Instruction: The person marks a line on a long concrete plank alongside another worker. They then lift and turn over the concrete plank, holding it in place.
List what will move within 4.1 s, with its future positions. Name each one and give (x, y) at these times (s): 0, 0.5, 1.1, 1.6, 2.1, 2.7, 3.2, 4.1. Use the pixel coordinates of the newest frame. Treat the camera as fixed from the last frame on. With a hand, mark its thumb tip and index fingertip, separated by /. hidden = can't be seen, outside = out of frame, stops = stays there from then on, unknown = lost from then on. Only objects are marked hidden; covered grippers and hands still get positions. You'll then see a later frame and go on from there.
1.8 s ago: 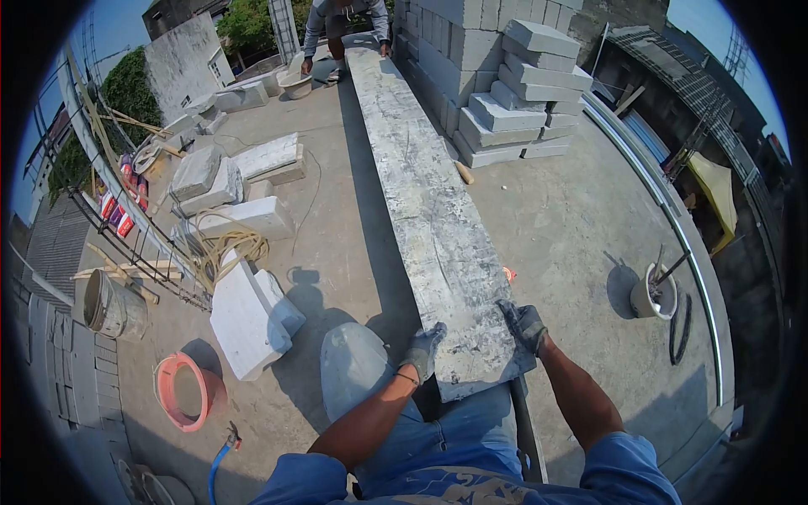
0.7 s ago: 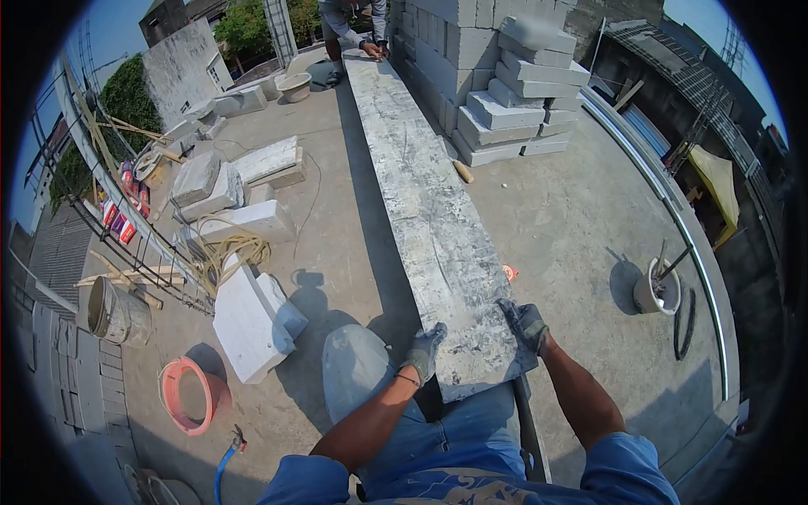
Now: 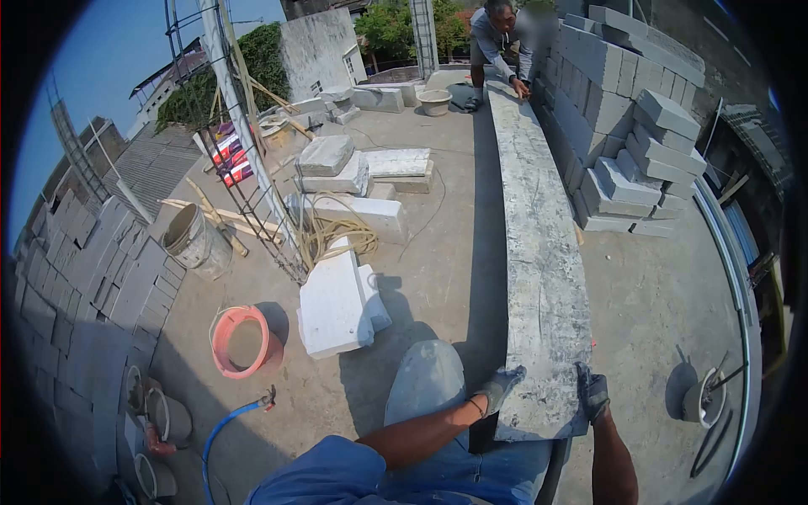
long mottled grey-white plank: (540, 237) (519, 221) (530, 233) (544, 254) stops
left hand: (521, 370)/(519, 371) (512, 352)/(514, 349) (521, 362)/(522, 356) (518, 375)/(518, 366) (526, 376)/(521, 368) stops
right hand: (582, 369)/(580, 392) (561, 339)/(565, 363) (578, 356)/(579, 379) (584, 367)/(576, 383) stops

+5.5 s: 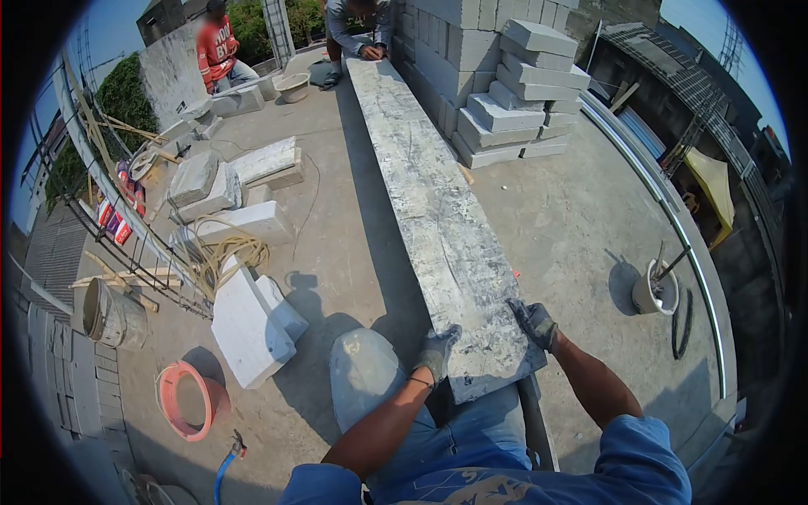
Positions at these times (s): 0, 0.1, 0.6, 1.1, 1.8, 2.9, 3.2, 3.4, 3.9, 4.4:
right hand: (513, 306)/(513, 322) (513, 306)/(513, 322) (514, 306)/(518, 324) (515, 306)/(518, 324) (516, 305)/(516, 323) (518, 310)/(515, 317) (518, 309)/(512, 314) (518, 306)/(515, 321) (519, 312)/(510, 305) (516, 306)/(516, 322)

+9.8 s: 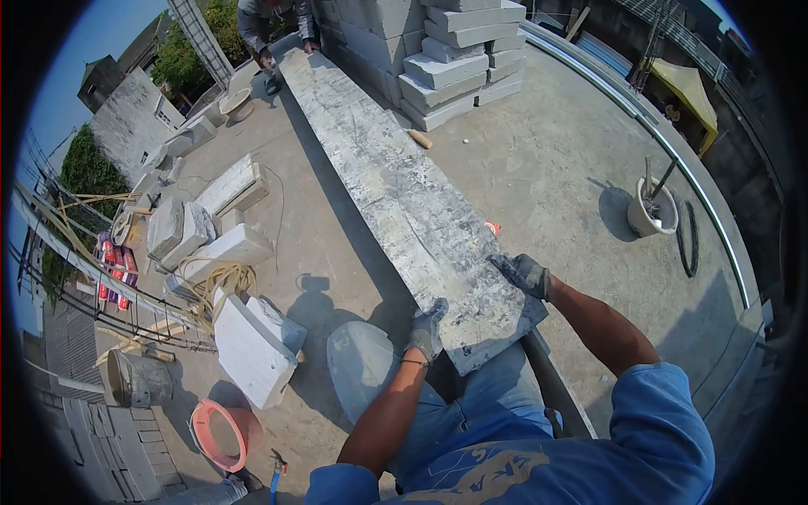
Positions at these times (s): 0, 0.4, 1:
long mottled grey-white plank: (385, 183) (399, 189) (420, 196)
right hand: (497, 262)/(499, 276) (500, 264)/(500, 275) (537, 340)/(564, 303)

